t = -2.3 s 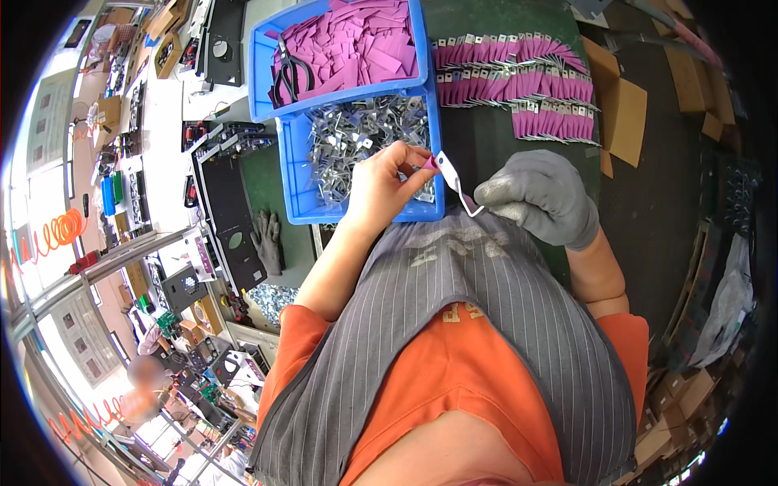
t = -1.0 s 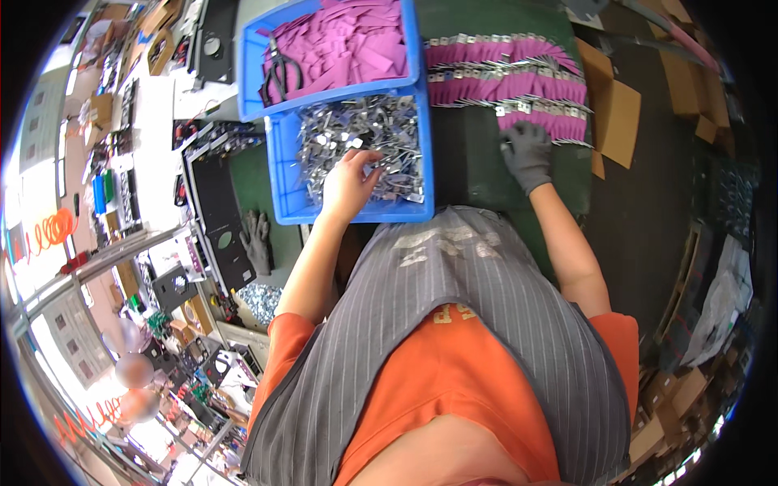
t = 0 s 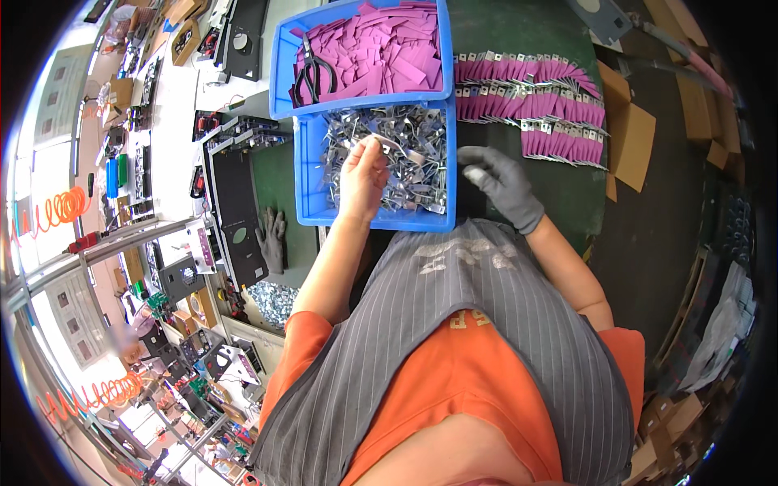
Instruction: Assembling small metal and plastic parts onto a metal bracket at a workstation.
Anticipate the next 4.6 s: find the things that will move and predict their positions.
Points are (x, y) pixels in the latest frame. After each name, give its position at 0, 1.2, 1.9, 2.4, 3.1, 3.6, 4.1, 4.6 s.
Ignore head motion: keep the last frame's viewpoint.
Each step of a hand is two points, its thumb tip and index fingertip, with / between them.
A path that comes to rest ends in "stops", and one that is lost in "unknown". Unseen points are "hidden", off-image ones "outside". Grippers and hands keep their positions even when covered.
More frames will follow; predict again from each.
bent metal bracket: (384, 145) (456, 173) (464, 197) (460, 198) (513, 131) hidden hidden hidden
pink plastic sleeve: hidden (381, 74) (433, 172) (446, 202) (514, 146) hidden hidden hidden
bent metal bracket: hidden hidden hidden hidden hidden hidden (383, 148) (450, 176)
left hand: (374, 142)/(379, 140) (377, 76)/(388, 73) (444, 178)/(435, 168) (455, 216)/(453, 200) (414, 188)/(415, 179) (379, 179)/(375, 172) (381, 145)/(385, 153) (383, 87)/(377, 84)
right hand: (473, 172)/(469, 154) (484, 178)/(474, 169) (499, 215)/(491, 206) (473, 190)/(463, 176) (527, 166)/(530, 156) (514, 159)/(518, 145) (468, 169)/(470, 150) (460, 184)/(451, 166)

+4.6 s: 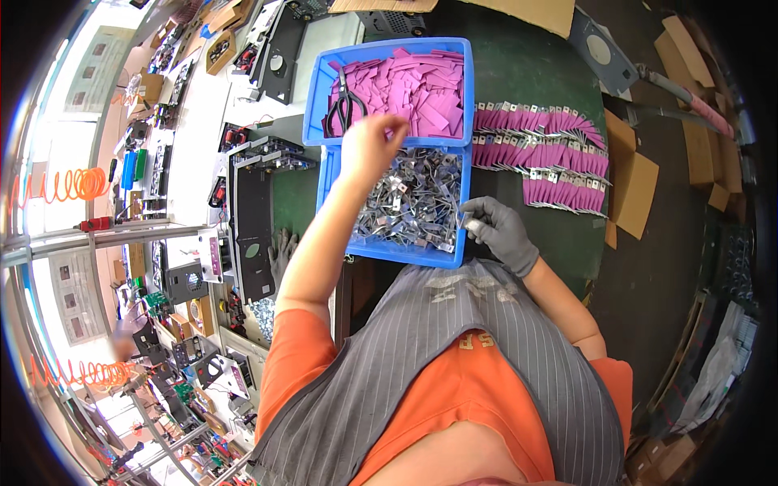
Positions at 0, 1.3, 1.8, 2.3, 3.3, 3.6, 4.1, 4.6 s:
bent metal bracket: (462, 216) (475, 226) (482, 228) (473, 226) (524, 176) hidden hidden hidden
pink plastic sleeve: hidden (443, 197) (445, 204) (459, 229) (522, 188) hidden hidden hidden
bent metal bracket: hidden hidden hidden hidden hidden (441, 209) (461, 210) (480, 209)
pink plastic sleeve: hidden hidden hidden hidden hidden hidden (407, 117) (428, 133)
left hand: (410, 128)/(404, 125) (444, 201)/(441, 189) (452, 212)/(453, 196) (459, 236)/(466, 221) (422, 208)/(419, 199) (455, 215)/(449, 214) (416, 121)/(399, 120) (429, 136)/(428, 147)
right hand: (471, 225)/(464, 208) (511, 239)/(496, 223) (523, 235)/(507, 217) (485, 223)/(479, 206) (515, 203)/(520, 190) (472, 224)/(469, 196) (479, 227)/(469, 218) (505, 218)/(496, 199)

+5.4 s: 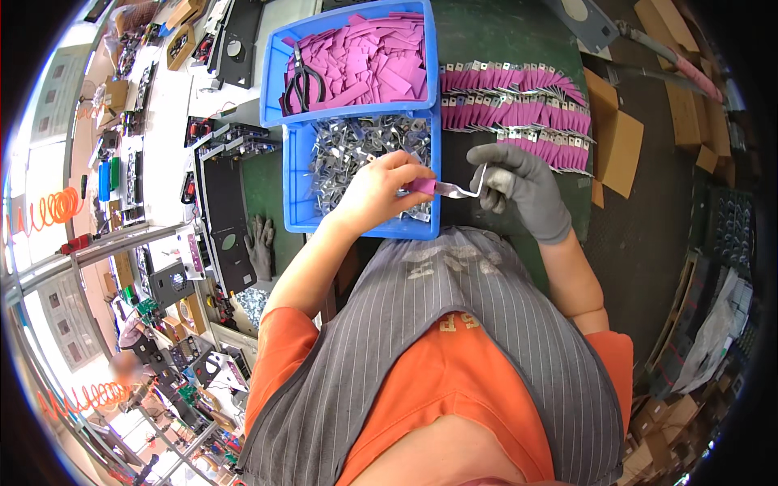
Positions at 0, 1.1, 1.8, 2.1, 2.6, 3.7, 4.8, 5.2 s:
bent metal bracket: (459, 192) (496, 136) hidden hidden hidden hidden hidden hidden
pink plastic sleeve: (422, 186) (498, 149) hidden hidden hidden hidden hidden hidden
bent metal bracket: hidden hidden (380, 154) (398, 164) (441, 155) (446, 167) (455, 157) (485, 140)
pink plastic sleeve: hidden hidden hidden hidden hidden (414, 150) (452, 149) (487, 154)
left hand: (432, 194)/(431, 176) (388, 185)/(385, 173) (391, 165)/(387, 165) (380, 180)/(375, 177) (391, 125)/(394, 114) (414, 152)/(404, 148) (424, 178)/(426, 152) (399, 194)/(400, 176)
right hand: (495, 174)/(476, 156) (498, 166)/(502, 154) (472, 174)/(476, 158) (431, 176)/(430, 150) (466, 187)/(450, 176) (490, 202)/(477, 186) (479, 183)/(476, 171) (495, 176)/(497, 163)

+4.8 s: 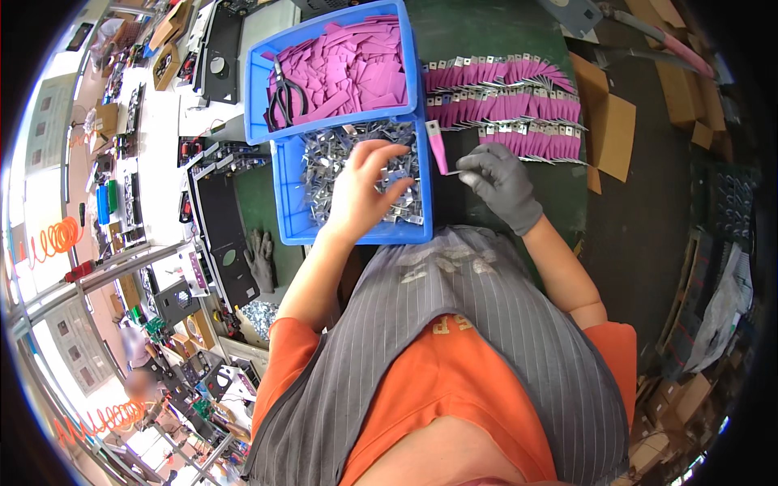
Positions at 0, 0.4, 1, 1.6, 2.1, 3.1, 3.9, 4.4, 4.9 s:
bent metal bracket: (441, 158) (473, 136) hidden hidden hidden hidden hidden hidden hidden
pink plastic sleeve: (438, 151) (476, 150) hidden hidden hidden hidden hidden hidden hidden
bent metal bracket: hidden hidden hidden (433, 163) (432, 189) (448, 189) (457, 148) (472, 127) hidden
pink plastic sleeve: hidden hidden hidden hidden (337, 69) (402, 174) (457, 143) (472, 138) hidden
left hand: (411, 183)/(410, 157) (390, 199)/(389, 181) (386, 166)/(375, 161) (383, 133)/(380, 125) (339, 77)/(337, 73) (414, 183)/(407, 167) (406, 189)/(400, 166) (389, 200)/(387, 190) (398, 173)/(384, 180)
right hand: (468, 182)/(465, 170) (487, 172)/(487, 159) (461, 164)/(464, 147) (441, 183)/(435, 167) (446, 196)/(434, 182) (487, 187)/(473, 167) (473, 167)/(475, 159) (476, 164)/(474, 152) (452, 166)/(456, 150)

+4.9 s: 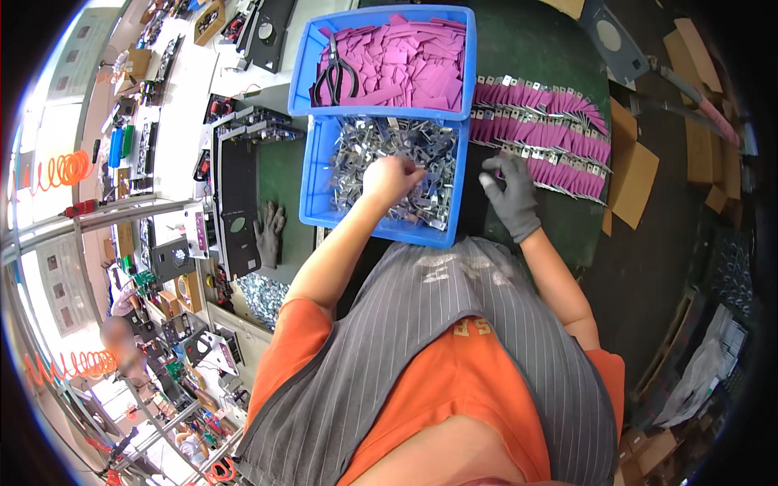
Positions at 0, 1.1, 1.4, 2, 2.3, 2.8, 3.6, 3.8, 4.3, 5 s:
bent metal bracket: (416, 169) (453, 186) (465, 189) (467, 202) (473, 212) (471, 173) (500, 145) hidden hidden hidden
pink plastic sleeve: hidden (391, 68) (431, 162) (441, 174) (444, 195) (468, 166) (498, 157) hidden hidden hidden
left hand: (429, 175)/(414, 179) (397, 73)/(399, 77) (432, 168)/(426, 165) (438, 178)/(430, 176) (448, 199)/(450, 185) (448, 199)/(449, 176) (410, 192)/(408, 185) (422, 183)/(425, 167) (445, 198)/(434, 186) (444, 88)/(440, 67)
right hand: (484, 179)/(491, 165) (485, 201)/(474, 194) (508, 212)/(503, 201) (502, 232)/(495, 220) (504, 212)/(492, 201) (495, 192)/(493, 181) (493, 177)/(501, 167) (486, 180)/(491, 169) (455, 199)/(455, 178) (470, 199)/(462, 193)

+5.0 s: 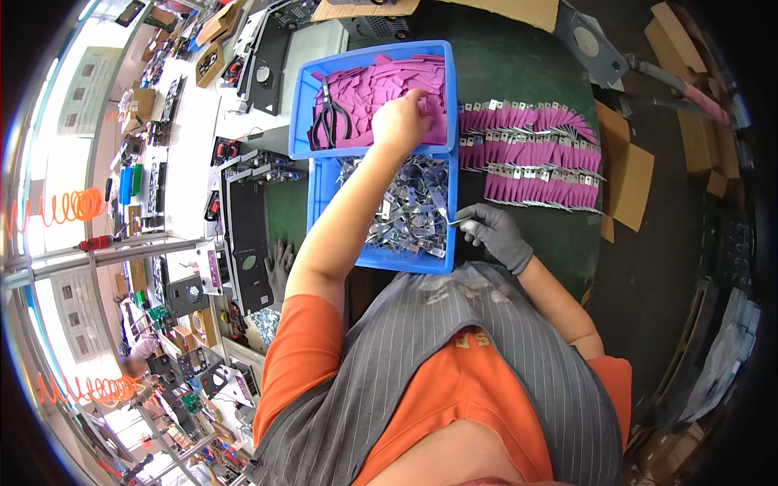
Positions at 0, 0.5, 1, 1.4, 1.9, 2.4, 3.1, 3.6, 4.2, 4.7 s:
bent metal bracket: (444, 213) (468, 208) (468, 221) (475, 218) (466, 202) (488, 168) hidden hidden hidden hidden
pink plastic sleeve: (424, 103) (427, 163) (442, 195) (448, 211) (465, 197) (486, 184) hidden hidden hidden hidden
bent metal bracket: hidden hidden hidden hidden hidden hidden (406, 179) (443, 195) (444, 216) (456, 203)
pink plastic sleeve: hidden hidden hidden hidden hidden hidden hidden hidden (400, 101) (401, 166)
left hand: (432, 119)/(428, 99) (430, 171)/(423, 167) (438, 200)/(429, 198) (452, 221)/(454, 207) (427, 209)/(427, 199) (418, 229)/(417, 223) (418, 185)/(417, 191) (424, 166)/(421, 166) (406, 102)/(410, 93) (411, 174)/(401, 173)
right hand: (467, 224)/(459, 219) (500, 224)/(486, 210) (504, 240)/(491, 225) (506, 209)/(490, 198) (486, 224)/(488, 211) (492, 205)/(494, 193) (462, 221)/(460, 191) (475, 224)/(466, 209) (471, 226)/(462, 218) (500, 215)/(489, 209)

